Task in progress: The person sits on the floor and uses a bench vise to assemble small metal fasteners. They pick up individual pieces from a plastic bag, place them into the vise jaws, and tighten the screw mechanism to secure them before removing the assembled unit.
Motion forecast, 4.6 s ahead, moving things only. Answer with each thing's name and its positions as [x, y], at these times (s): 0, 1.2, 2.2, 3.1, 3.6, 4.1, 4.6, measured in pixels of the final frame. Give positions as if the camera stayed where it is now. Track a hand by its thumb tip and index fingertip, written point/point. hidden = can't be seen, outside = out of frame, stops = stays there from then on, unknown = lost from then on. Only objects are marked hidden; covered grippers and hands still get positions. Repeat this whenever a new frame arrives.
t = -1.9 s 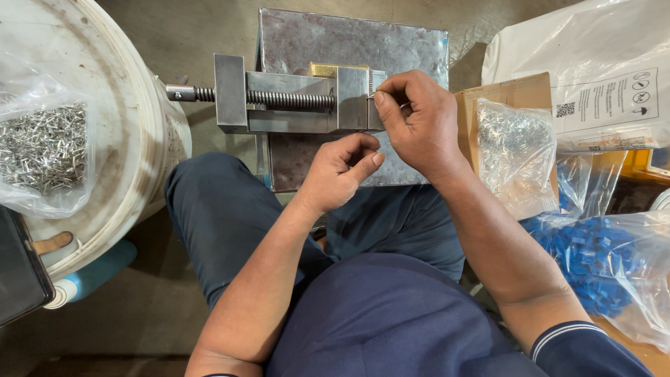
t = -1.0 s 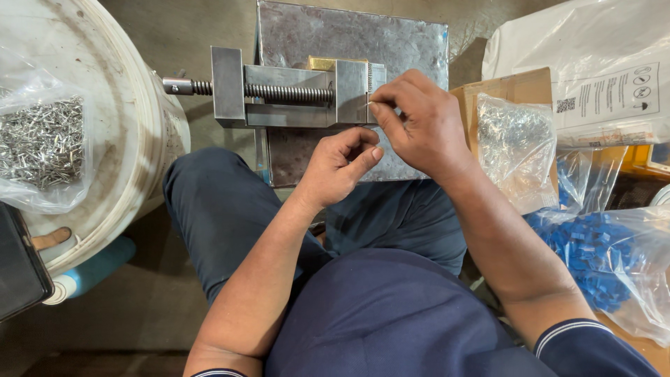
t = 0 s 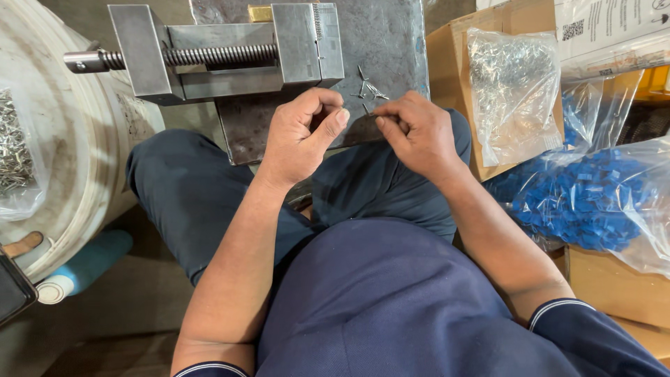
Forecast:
small silver metal pin: [365, 109] hidden [362, 108] [369, 93] [377, 98] [376, 98] [334, 53]
left hand: [346, 115]/[341, 112] [348, 116]/[346, 103] [349, 115]/[345, 107] [363, 108]/[358, 92] [363, 108]/[364, 86] [361, 106]/[355, 110] [351, 109]/[349, 93]
right hand: [380, 120]/[379, 112] [381, 102]/[384, 96] [372, 112]/[371, 102] [373, 100]/[379, 97] [398, 87]/[397, 96] [389, 99]/[386, 94] [344, 54]/[346, 46]

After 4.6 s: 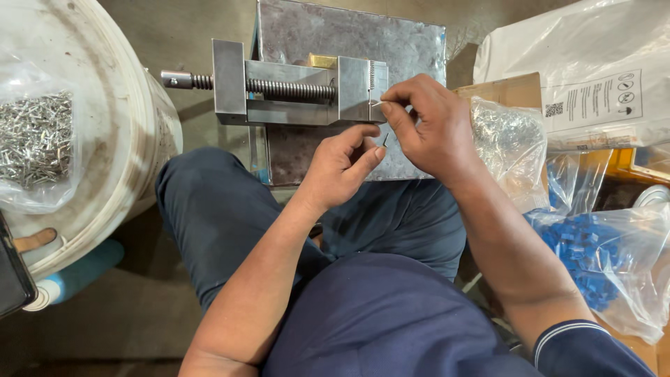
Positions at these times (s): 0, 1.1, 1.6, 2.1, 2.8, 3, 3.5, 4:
small silver metal pin: hidden [376, 144] hidden hidden [388, 157] [386, 157] [378, 126] [371, 107]
left hand: [382, 152]/[380, 138] [376, 154]/[375, 143] [376, 155]/[376, 143] [376, 155]/[376, 142] [383, 160]/[381, 157] [382, 161]/[378, 160] [376, 151]/[373, 146] [378, 153]/[375, 141]
right hand: [387, 106]/[390, 100] [386, 151]/[385, 147] [389, 147]/[393, 142] [377, 153]/[388, 149] [397, 155]/[394, 162] [399, 154]/[393, 157] [389, 129]/[392, 124] [376, 108]/[378, 104]

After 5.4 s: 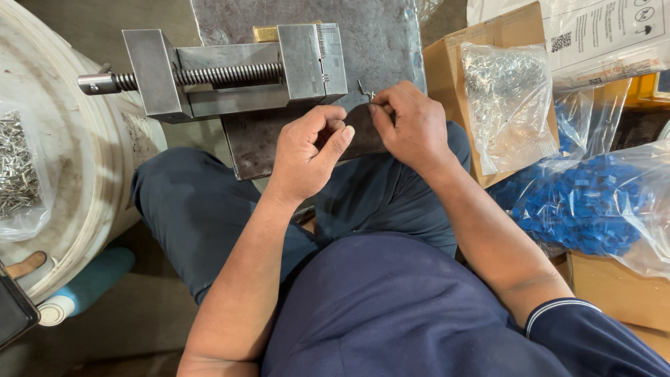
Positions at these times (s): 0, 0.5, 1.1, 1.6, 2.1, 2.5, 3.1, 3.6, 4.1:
small silver metal pin: [372, 96] [366, 109] [358, 122] [355, 120] [357, 124] [361, 127] [365, 92] [331, 67] hidden
left hand: [351, 131]/[346, 121] [356, 132]/[349, 107] [365, 138]/[359, 120] [354, 129]/[351, 127] [355, 133]/[351, 129] [359, 135]/[354, 129] [350, 125]/[352, 121] [343, 117]/[348, 115] [345, 119]/[347, 111]
right hand: [374, 107]/[377, 104] [381, 105]/[380, 110] [370, 115]/[369, 117] [368, 118]/[366, 119] [366, 125]/[366, 117] [371, 131]/[367, 122] [370, 94]/[372, 89] [336, 66]/[343, 62] [348, 116]/[349, 105]

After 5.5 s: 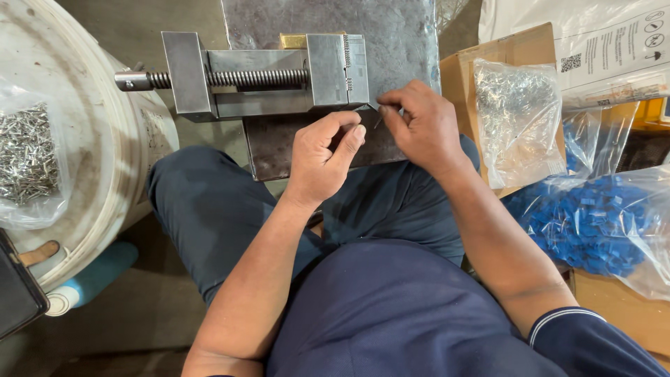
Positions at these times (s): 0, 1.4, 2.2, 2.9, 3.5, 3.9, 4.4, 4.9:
small silver metal pin: [378, 123] [378, 123] [373, 129] [352, 90] hidden hidden hidden hidden
left hand: [362, 129]/[360, 124] [366, 131]/[362, 121] [373, 135]/[368, 136] [368, 132]/[364, 112] [366, 133]/[361, 118] stops
right hand: [385, 108]/[384, 101] [394, 117]/[397, 105] [381, 127]/[382, 123] [360, 92]/[363, 84] [379, 101]/[377, 90] [374, 102]/[375, 92] [389, 116]/[392, 105] [367, 69]/[378, 61]

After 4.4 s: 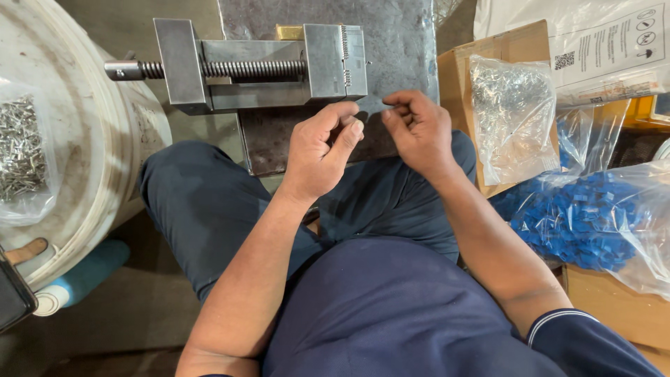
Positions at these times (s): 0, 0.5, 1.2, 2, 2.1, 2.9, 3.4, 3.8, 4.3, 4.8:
small silver metal pin: [368, 63] [377, 62] [367, 121] [351, 78] [349, 79] hidden hidden hidden hidden hidden
small silver metal pin: hidden hidden hidden hidden hidden [391, 103] [391, 103] [391, 103] [383, 128] [381, 135]
left hand: [359, 126]/[357, 112] [361, 127]/[356, 112] [367, 129]/[365, 125] [365, 129]/[360, 115] [365, 129]/[361, 114] [363, 130]/[359, 119] [365, 131]/[360, 121] [366, 136]/[363, 122] [370, 150]/[382, 123] [369, 146]/[373, 135]
right hand: [386, 111]/[389, 100] [364, 63]/[375, 54] [375, 119]/[376, 116] [358, 79]/[365, 74] [357, 80]/[363, 74] [409, 105]/[410, 97] [389, 112]/[394, 111] [399, 124]/[400, 109] [388, 133]/[387, 125] [391, 134]/[389, 133]

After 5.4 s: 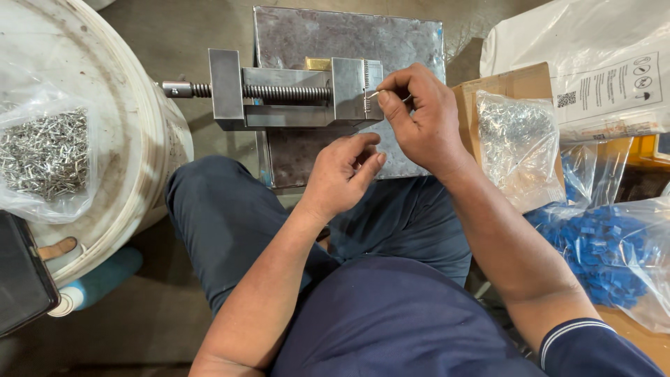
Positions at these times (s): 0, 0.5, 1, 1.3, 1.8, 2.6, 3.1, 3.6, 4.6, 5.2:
small silver metal pin: [373, 94] [372, 109] [371, 102] [370, 103] hidden hidden hidden hidden hidden hidden
left hand: [382, 158]/[377, 140] [383, 159]/[379, 145] [385, 160]/[380, 144] [384, 160]/[380, 143] [372, 170]/[366, 163] [241, 176]/[243, 173] [238, 158]/[235, 152] [244, 140]/[248, 141] [247, 132]/[251, 136] [220, 106]/[222, 112]
right hand: [381, 94]/[386, 90] [380, 108]/[384, 104] [380, 100]/[384, 97] [378, 102]/[382, 98] [401, 111]/[403, 102] [392, 107]/[398, 117] [416, 126]/[420, 123] [433, 138]/[438, 137] [441, 137]/[448, 134] [418, 133]/[425, 128]

